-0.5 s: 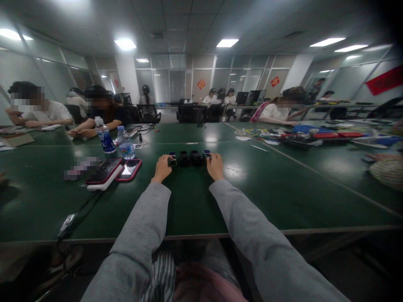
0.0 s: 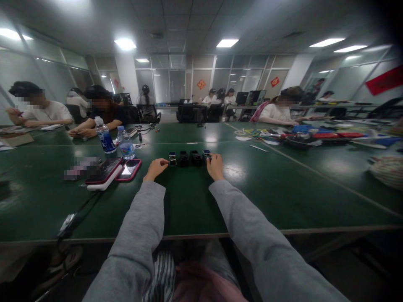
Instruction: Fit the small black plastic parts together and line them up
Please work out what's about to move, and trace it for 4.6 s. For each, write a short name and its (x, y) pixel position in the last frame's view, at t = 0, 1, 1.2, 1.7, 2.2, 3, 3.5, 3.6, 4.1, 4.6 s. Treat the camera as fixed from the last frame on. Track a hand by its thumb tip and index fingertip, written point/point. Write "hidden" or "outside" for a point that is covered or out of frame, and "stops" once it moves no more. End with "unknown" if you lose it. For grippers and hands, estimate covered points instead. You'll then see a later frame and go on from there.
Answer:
left hand: (167, 165)/(168, 163) (170, 166)/(170, 164) (170, 165)/(170, 164) (171, 165)/(171, 163) (171, 165)/(171, 163) (168, 164)/(168, 162) (158, 160)/(161, 157) (156, 160)/(159, 155) (162, 159)/(166, 155) (165, 160)/(169, 155)

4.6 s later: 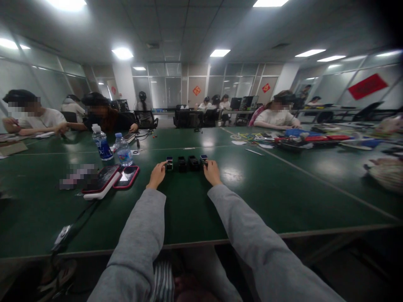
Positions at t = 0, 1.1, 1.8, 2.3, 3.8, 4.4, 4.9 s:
left hand: (164, 167)/(168, 162) (171, 171)/(172, 166) (170, 171)/(172, 166) (168, 167)/(166, 161) (164, 173)/(163, 169) stops

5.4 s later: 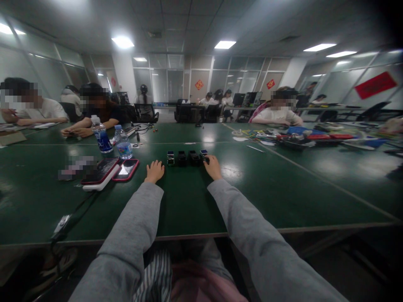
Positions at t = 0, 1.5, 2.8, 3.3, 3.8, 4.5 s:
small black plastic cover: (194, 158) (194, 158) hidden hidden (297, 187) (176, 174)
small black box half with blue insert: (205, 157) (342, 207) (342, 207) (309, 196) (295, 192) (176, 178)
right hand: (206, 162)/(205, 157) (279, 171)/(292, 156) unknown

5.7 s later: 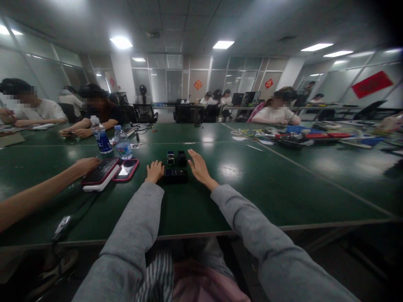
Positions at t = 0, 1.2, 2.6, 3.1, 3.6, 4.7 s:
small black plastic cover: (182, 158) (184, 159) (278, 167) (301, 180) (341, 203) (299, 183)
left hand: (163, 166)/(162, 163) (166, 167)/(169, 158) (165, 166)/(165, 158) (166, 167)/(166, 159) stops
right hand: (189, 161)/(188, 150) (188, 167)/(186, 158) (279, 170)/(285, 163) unknown

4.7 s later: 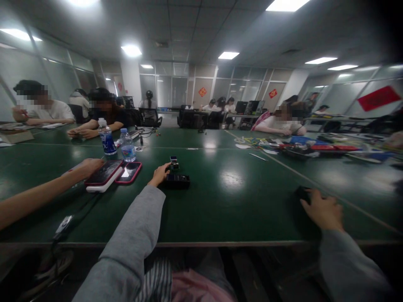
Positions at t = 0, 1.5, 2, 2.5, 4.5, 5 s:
small black plastic cover: (306, 196) hidden (332, 213) stops

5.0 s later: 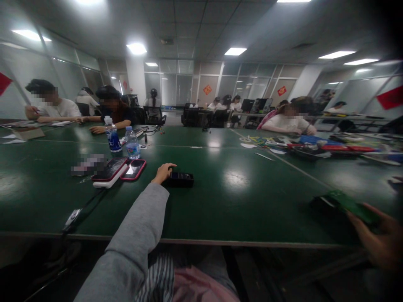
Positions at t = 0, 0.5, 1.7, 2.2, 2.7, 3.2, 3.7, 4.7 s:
small black box half with green base: hidden hidden (193, 163) (192, 168) (198, 165) (199, 165) (202, 166) (202, 166)
small black plastic cover: (331, 212) hidden (192, 167) (191, 164) (198, 162) (199, 162) stops
small black plastic cover: (181, 178) (181, 178) (181, 178) (181, 178) (181, 178) (181, 178) (187, 169) (183, 167)
small black box half with blue insert: (181, 182) (181, 182) (181, 182) (181, 182) (181, 182) (181, 182) (186, 172) (185, 171)
left hand: (171, 169)/(176, 166) (171, 169)/(176, 166) (173, 168)/(178, 165) (173, 168)/(177, 165) (174, 169)/(178, 165) (181, 174)/(185, 165) (175, 169)/(175, 162) (185, 175)/(183, 160)

